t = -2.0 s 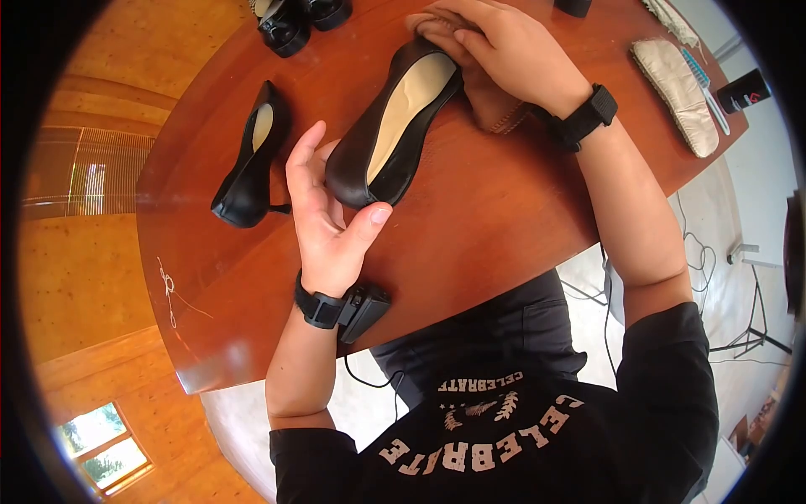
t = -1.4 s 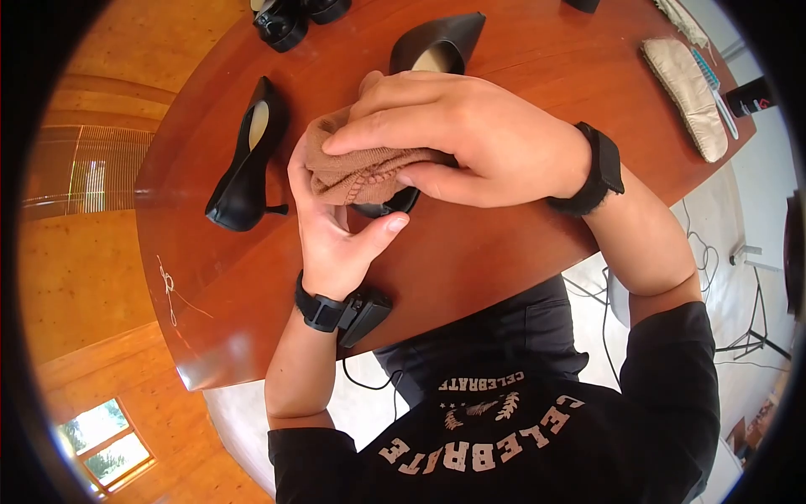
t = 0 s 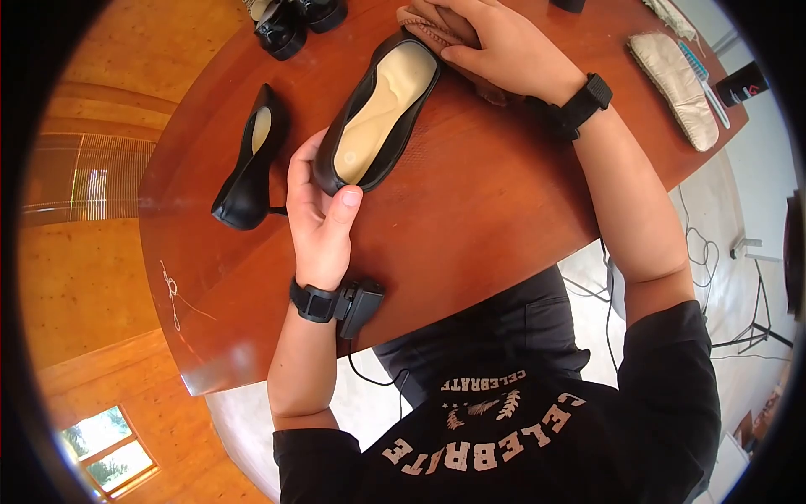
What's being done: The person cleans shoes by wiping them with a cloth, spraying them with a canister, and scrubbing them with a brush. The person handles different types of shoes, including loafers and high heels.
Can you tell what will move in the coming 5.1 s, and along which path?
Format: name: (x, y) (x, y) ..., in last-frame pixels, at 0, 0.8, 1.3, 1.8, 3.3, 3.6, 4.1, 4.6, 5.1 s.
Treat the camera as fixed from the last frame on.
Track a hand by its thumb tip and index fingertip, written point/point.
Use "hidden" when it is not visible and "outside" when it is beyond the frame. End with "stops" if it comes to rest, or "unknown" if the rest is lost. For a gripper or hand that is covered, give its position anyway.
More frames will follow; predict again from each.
black high-heeled pump: (378, 111) (367, 110) (359, 99) (355, 100) (371, 155) (376, 136) (394, 170) (400, 116) (369, 118)
brown cloth: (438, 43) (435, 47) (425, 96) (443, 67) (412, 129) (412, 109) (410, 130) (463, 57) (438, 52)
left hand: (360, 189)/(325, 129) (319, 167)/(326, 138) (332, 169)/(323, 138) (331, 167)/(322, 138) (388, 186)/(347, 134) (395, 191)/(352, 136) (420, 214)/(368, 142) (416, 214)/(369, 141) (308, 168)/(344, 141)
right hand: (446, 44)/(426, 7) (457, 47)/(427, 16) (436, 114)/(420, 94) (448, 63)/(432, 36) (411, 130)/(369, 94) (413, 113)/(375, 82) (423, 124)/(371, 104) (471, 12)/outside (447, 54)/(433, 28)

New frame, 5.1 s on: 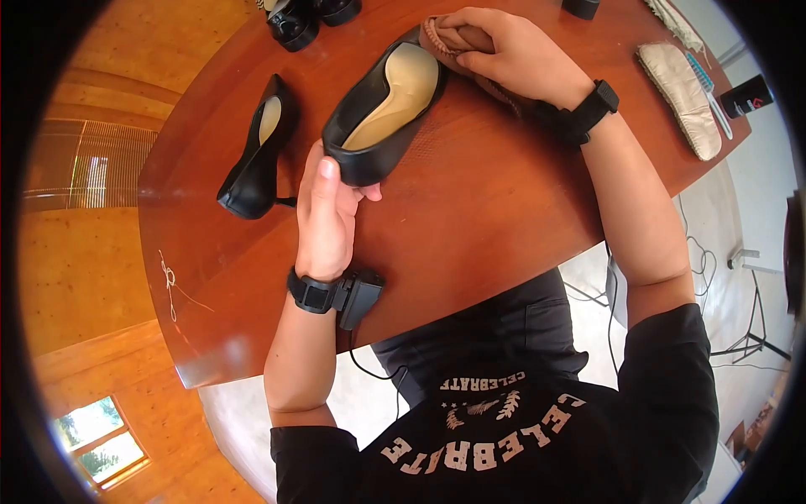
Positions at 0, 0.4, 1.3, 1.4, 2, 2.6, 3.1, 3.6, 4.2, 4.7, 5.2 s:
black high-heeled pump: (384, 111) (375, 112) (367, 110) (367, 110) (350, 110) (346, 111) (366, 118) (387, 128) stops
brown cloth: (453, 50) (446, 54) (434, 74) (429, 84) (426, 73) (413, 90) (467, 58) (472, 60) (473, 59) (462, 56) (447, 57)
left hand: (321, 158)/(356, 134) (291, 151)/(364, 139) (292, 152)/(366, 138) (291, 152)/(365, 138) (263, 153)/(340, 124) (269, 153)/(342, 121) (259, 156)/(341, 127) (276, 161)/(360, 141) (274, 162)/(355, 146) (293, 179)/(354, 147) (282, 171)/(355, 147)
right hand: (462, 53)/(449, 26) (457, 62)/(443, 31) (451, 87)/(424, 52) (449, 100)/(418, 67) (442, 88)/(416, 52) (436, 107)/(401, 74) (479, 53)/(447, 29) (482, 50)/(454, 35) (484, 51)/(464, 42) (476, 48)/(442, 32) (466, 60)/(433, 35)

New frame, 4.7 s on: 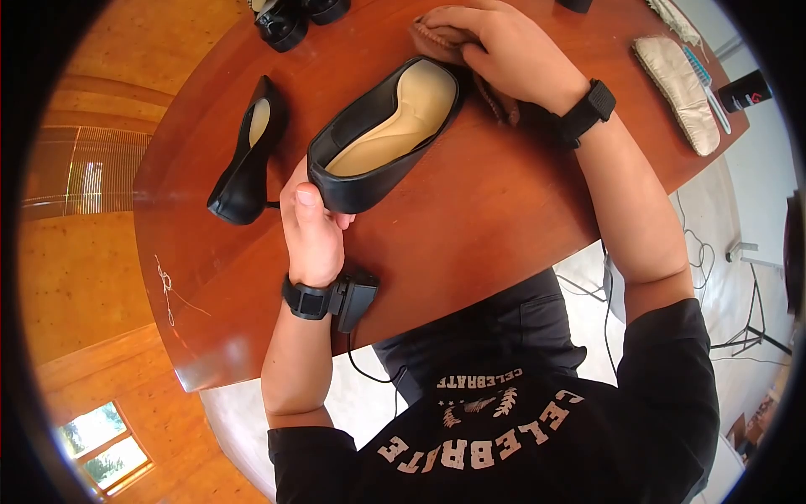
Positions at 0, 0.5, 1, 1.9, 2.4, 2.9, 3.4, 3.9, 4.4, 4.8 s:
black high-heeled pump: (384, 132) (379, 132) (340, 122) (352, 120) (364, 134) (399, 145) (423, 183) (417, 166) (420, 181) (421, 187)
brown cloth: (453, 53) (437, 55) (422, 65) (466, 50) (464, 69) (477, 54) (415, 79) (460, 55) (416, 82) (408, 94)
left hand: (281, 185)/(344, 149) (271, 177)/(345, 149) (248, 155)/(323, 135) (251, 156)/(318, 141) (340, 183)/(340, 140) (410, 232)/(361, 128) (410, 253)/(398, 146) (411, 252)/(395, 145) (412, 254)/(395, 144) (422, 260)/(403, 148)
right hand: (467, 44)/(432, 28) (457, 57)/(423, 32) (443, 72)/(406, 42) (476, 40)/(447, 14) (466, 54)/(432, 27) (483, 33)/(449, 8) (463, 64)/(408, 56) (477, 41)/(437, 23) (472, 73)/(406, 67) (453, 105)/(400, 87)

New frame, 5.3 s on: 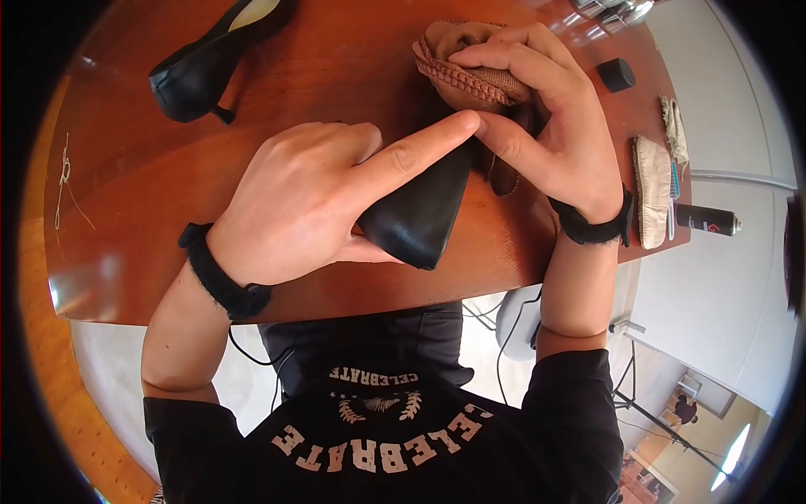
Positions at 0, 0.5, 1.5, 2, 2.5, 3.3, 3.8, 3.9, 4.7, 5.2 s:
black high-heeled pump: (432, 183) (424, 172) (413, 161) (414, 177) (416, 186) (417, 192) (418, 195) (417, 195) (428, 198) (430, 199)
brown cloth: (469, 73) (486, 72) (473, 90) (479, 100) (480, 110) (477, 115) (480, 116) (477, 114) (471, 109) (469, 108)
left hand: (387, 249)/(456, 122) (386, 253)/(438, 119) (387, 253)/(431, 106) (385, 247)/(428, 120) (383, 243)/(432, 129) (386, 240)/(432, 137) (377, 238)/(432, 140) (377, 238)/(434, 140) (386, 246)/(447, 147) (393, 244)/(455, 149)
right hand: (482, 118)/(464, 61) (503, 89)/(489, 49) (477, 118)/(465, 64) (470, 138)/(468, 73) (465, 153)/(461, 101) (461, 155)/(460, 118) (463, 157)/(463, 122) (464, 151)/(464, 121) (469, 160)/(466, 119) (469, 166)/(469, 126)

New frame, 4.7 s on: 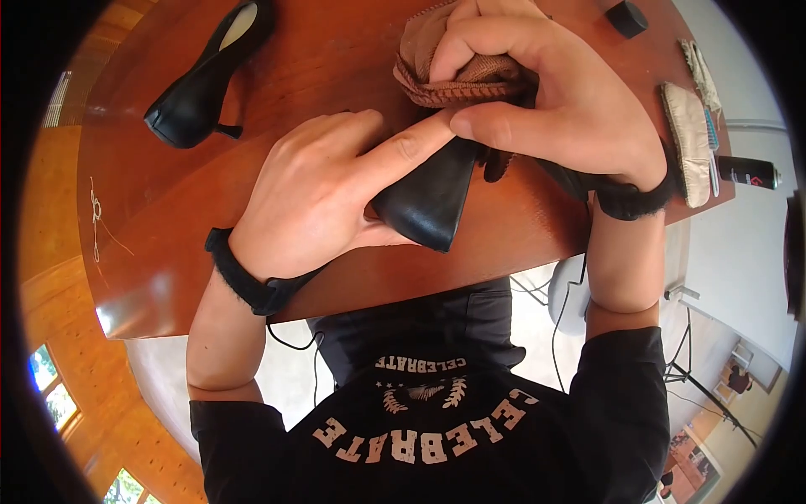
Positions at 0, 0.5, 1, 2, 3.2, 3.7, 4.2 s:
black high-heeled pump: (436, 176) (441, 177) (443, 177) (438, 174) (439, 173) (422, 141) (412, 119)
brown cloth: (456, 73) (450, 72) (450, 72) (446, 68) (446, 72) (437, 52) (452, 35)
left hand: (404, 232)/(444, 119) (409, 229)/(451, 120) (408, 229)/(448, 121) (405, 231)/(443, 114) (402, 227)/(432, 117) (404, 230)/(417, 85) (414, 235)/(403, 60)
right hand: (467, 129)/(452, 86) (464, 135)/(453, 91) (466, 117)/(447, 82) (460, 124)/(443, 83) (456, 126)/(443, 81) (450, 84)/(421, 34) (459, 51)/(433, 12)

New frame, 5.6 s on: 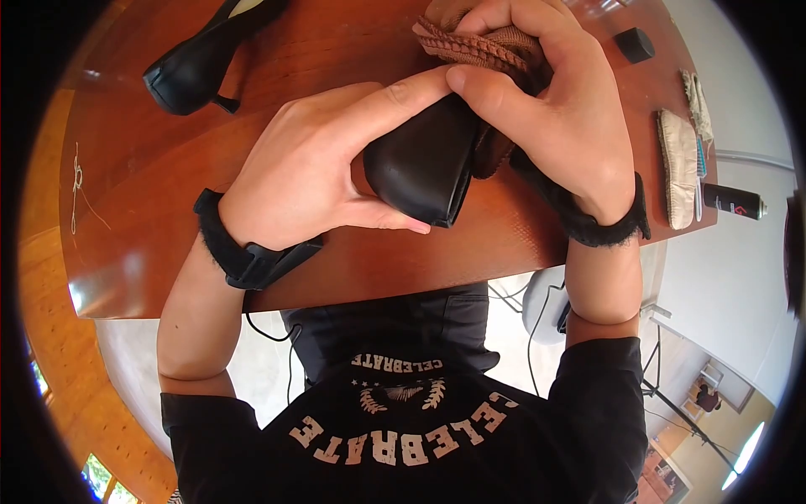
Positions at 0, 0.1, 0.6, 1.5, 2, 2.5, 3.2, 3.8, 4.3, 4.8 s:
black high-heeled pump: (431, 141) (432, 144) (436, 147) (452, 119) (410, 76) (411, 46) stops
brown cloth: (484, 53) (485, 54) (487, 54) (546, 53) (505, 34) (511, 52) (501, 46) stops
left hand: (403, 224)/(434, 81) (399, 225)/(435, 87) (400, 224)/(441, 93) (403, 227)/(452, 82) (387, 159)/(388, 17) (157, 20)/(163, 103) (166, 29)/(154, 131) (177, 25)/(160, 128) (184, 21)/(168, 112) (185, 23)/(169, 116)
right hand: (463, 82)/(477, 38) (468, 83)/(477, 44) (478, 85)/(476, 47) (551, 6)/outside (506, 29)/(492, 5) (528, 26)/(513, 6) (516, 26)/(503, 10) stops

